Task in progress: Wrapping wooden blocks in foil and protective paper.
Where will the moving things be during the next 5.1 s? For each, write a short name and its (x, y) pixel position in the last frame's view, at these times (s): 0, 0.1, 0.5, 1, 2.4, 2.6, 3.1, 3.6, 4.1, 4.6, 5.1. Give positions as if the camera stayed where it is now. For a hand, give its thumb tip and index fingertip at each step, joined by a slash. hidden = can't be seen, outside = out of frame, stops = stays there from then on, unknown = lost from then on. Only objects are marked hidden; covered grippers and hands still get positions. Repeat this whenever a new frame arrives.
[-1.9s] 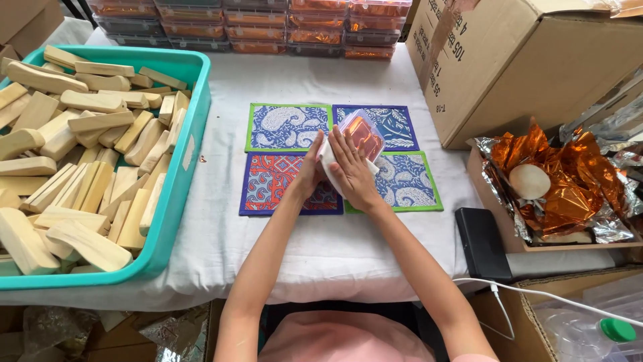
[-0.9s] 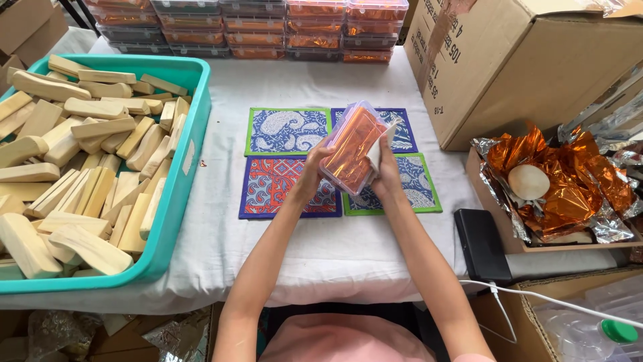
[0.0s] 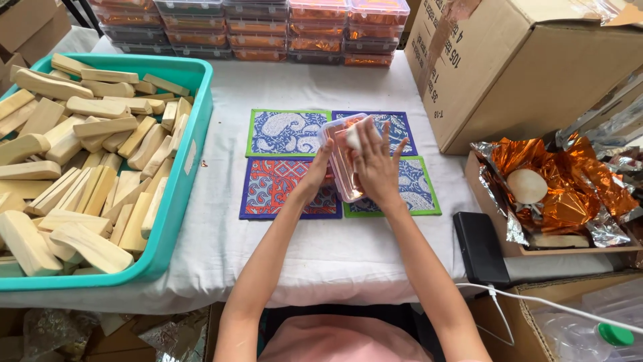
clear plastic box with orange foil contents: (348, 157) (345, 155) (346, 155) (339, 145) (337, 124) (338, 132) (385, 94) (415, 87) (439, 59) (438, 46) (442, 37)
white cloth: (354, 140) (344, 141) (355, 143) (417, 139) (437, 240) stops
left hand: (329, 141)/(335, 140) (321, 140)/(340, 142) (330, 142)/(331, 143) (309, 134)/(320, 131) (305, 130)/(312, 136) (303, 130)/(314, 139) (360, 171)/(351, 154) (377, 237)/(370, 207) (391, 290)/(384, 255) (393, 298)/(386, 265) (393, 297)/(387, 261)
right hand: (355, 151)/(361, 123) (342, 157)/(349, 127) (357, 147)/(354, 133) (409, 147)/(424, 129) (349, 158)/(353, 131) (347, 155)/(345, 137) (387, 116)/(396, 94) (416, 113)/(421, 93) (442, 85)/(442, 70) (437, 81)/(442, 56) (439, 60)/(442, 51)

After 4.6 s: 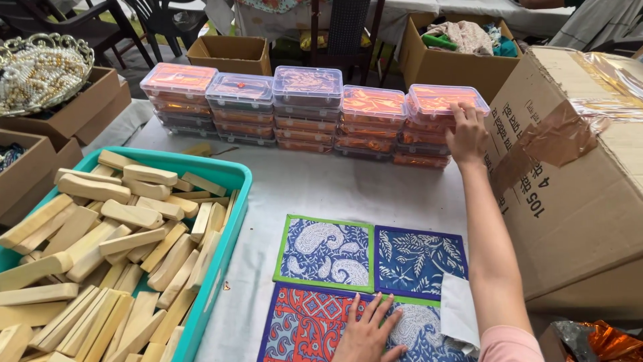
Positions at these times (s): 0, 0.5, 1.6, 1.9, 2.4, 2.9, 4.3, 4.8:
clear plastic box with orange foil contents: (447, 103) (450, 93) (353, 137) stops
white cloth: (458, 312) (458, 312) (458, 312) (458, 312) (458, 312) (376, 226) (331, 266) (328, 266)
left hand: (405, 349)/(398, 311) (405, 347)/(399, 308) (396, 311)/(388, 278) (372, 293)/(364, 262) (348, 240)/(343, 226) (338, 222)/(332, 205) unknown
right hand: (447, 127)/(452, 104) (449, 108)/(452, 100) (335, 163)/(337, 139) (276, 233)/(264, 193) (341, 211)/(355, 177) (390, 197)/(389, 182) (360, 207)/(361, 193) (358, 207)/(357, 192)

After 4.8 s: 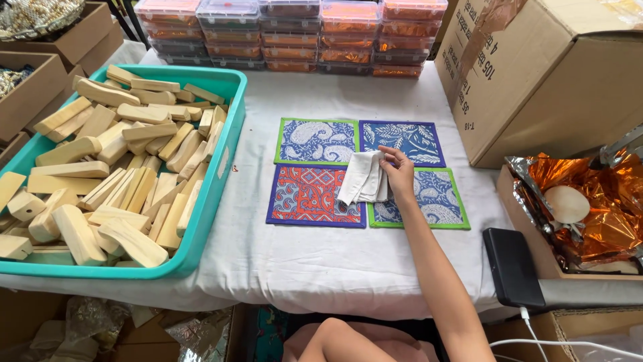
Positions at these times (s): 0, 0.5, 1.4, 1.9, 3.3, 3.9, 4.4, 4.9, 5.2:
white cloth: (363, 179) (363, 177) (362, 176) (362, 177) (382, 164) (413, 166) (390, 181) (392, 172) (394, 175)
pale wooden block: hidden hidden hidden hidden (163, 130) (215, 115) (354, 165) (349, 176) (348, 179)
pale wooden block: hidden hidden hidden hidden hidden (191, 95) (345, 202) (336, 210) (339, 204)
right hand: (380, 160)/(379, 146) (381, 157)/(381, 143) (380, 157)/(380, 144) (382, 157)/(382, 145) (399, 145)/(418, 119) (435, 141)/(446, 128) (382, 156)/(384, 155) (380, 161)/(385, 161) (393, 152)/(397, 154)

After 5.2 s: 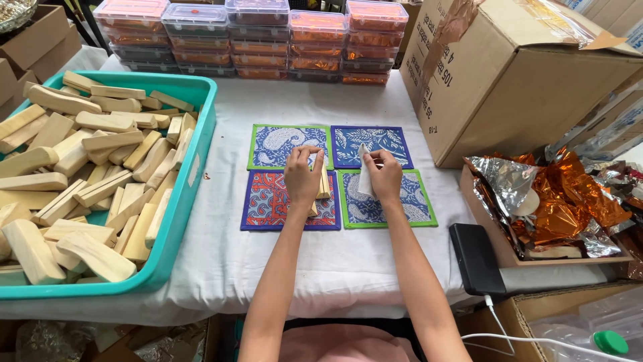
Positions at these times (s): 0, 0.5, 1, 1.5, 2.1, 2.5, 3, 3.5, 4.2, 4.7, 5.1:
white cloth: (366, 174) (377, 161) (352, 175) (374, 166) (356, 181) (372, 180) (368, 175) (359, 181) (379, 177) (381, 170) (353, 179)
pale wooden block: (323, 182) (324, 175) (337, 163) (375, 171) (353, 145) (368, 166) (360, 172) (349, 151) (372, 176) (382, 175) (349, 147)
left hand: (322, 153)/(318, 153) (335, 174)/(317, 158) (354, 169)/(341, 142) (374, 197)/(373, 159) (355, 173)/(330, 135) (356, 166)/(357, 158) (369, 187)/(368, 161) (340, 156)/(322, 133) (365, 176)/(364, 168) (376, 198)/(375, 179) (357, 180)/(333, 140)
right hand: (365, 154)/(368, 156) (388, 141)/(383, 146) (366, 149)/(356, 138) (394, 145)/(387, 141) (363, 149)/(352, 145) (386, 146)/(380, 144) (381, 151)/(369, 152) (368, 150)/(357, 154) (390, 146)/(385, 150) (403, 152)/(380, 151) (364, 151)/(351, 154)

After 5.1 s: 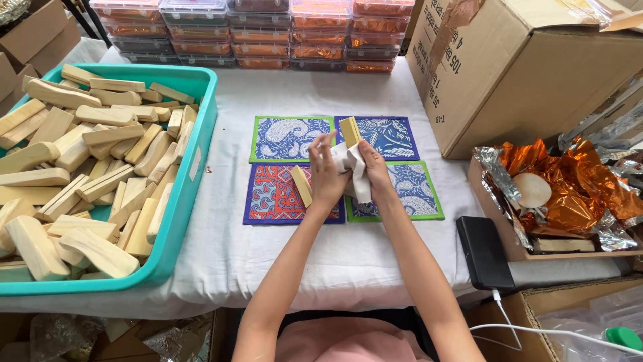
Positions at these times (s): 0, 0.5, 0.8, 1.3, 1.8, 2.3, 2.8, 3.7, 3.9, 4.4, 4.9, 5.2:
white cloth: (355, 169) (378, 166) (378, 161) (358, 176) (368, 155) (374, 153) (349, 167) (362, 167) (354, 170) (362, 148) (350, 164) (332, 179)
pale wooden block: (351, 136) (374, 163) (377, 173) (340, 146) (364, 157) (378, 165) (346, 132) (367, 160) (345, 148) (337, 158) stops
pale wooden block: (301, 186) (301, 186) (301, 186) (301, 186) (301, 186) (301, 186) (301, 186) (301, 186) (301, 186) (309, 195) (328, 159) (314, 152)
left hand: (358, 170)/(334, 129) (364, 164)/(367, 151) (378, 185)/(363, 141) (358, 165)/(329, 122) (368, 169)/(354, 159) (373, 176)/(351, 134) (351, 162)/(332, 127) (375, 177)/(361, 144) (360, 169)/(345, 134) (303, 168)/(297, 151) (312, 139)/(302, 124) (300, 139)/(292, 128)
right hand: (366, 140)/(352, 143) (396, 131)/(382, 143) (408, 137)/(388, 136) (356, 144)/(352, 149) (392, 133)/(375, 130) (401, 135)/(381, 134) (356, 144)/(345, 141) (378, 142)/(363, 143) (360, 144)/(349, 143) (364, 143)/(361, 132) (357, 141)/(342, 133) (328, 159)/(324, 144)

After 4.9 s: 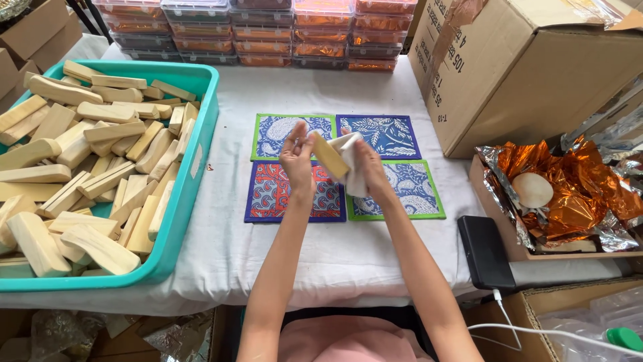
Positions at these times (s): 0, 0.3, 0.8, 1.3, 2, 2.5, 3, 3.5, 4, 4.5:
white cloth: (351, 162) (332, 176) (380, 143) (349, 164) (367, 146) (353, 166) (386, 144) (379, 145) (353, 164) (375, 159)
pale wooden block: (329, 156) (315, 149) (387, 163) (344, 129) (380, 160) (333, 140) (387, 167) (383, 158) (342, 129) (361, 138)
left hand: (313, 136)/(304, 121) (301, 136)/(293, 125) (378, 175)/(377, 160) (358, 160)/(327, 118) (381, 183)/(371, 151) (354, 163)/(317, 118) (376, 176)/(378, 155) (378, 178)/(373, 147) (360, 161)/(321, 120) (349, 145)/(345, 127)
right hand: (358, 139)/(344, 130) (329, 157)/(325, 141) (402, 132)/(397, 125) (357, 141)/(349, 139) (391, 135)/(376, 135) (351, 147)/(347, 143) (407, 133)/(399, 133) (405, 134)/(389, 134) (361, 141)/(353, 137) (383, 132)/(377, 130)

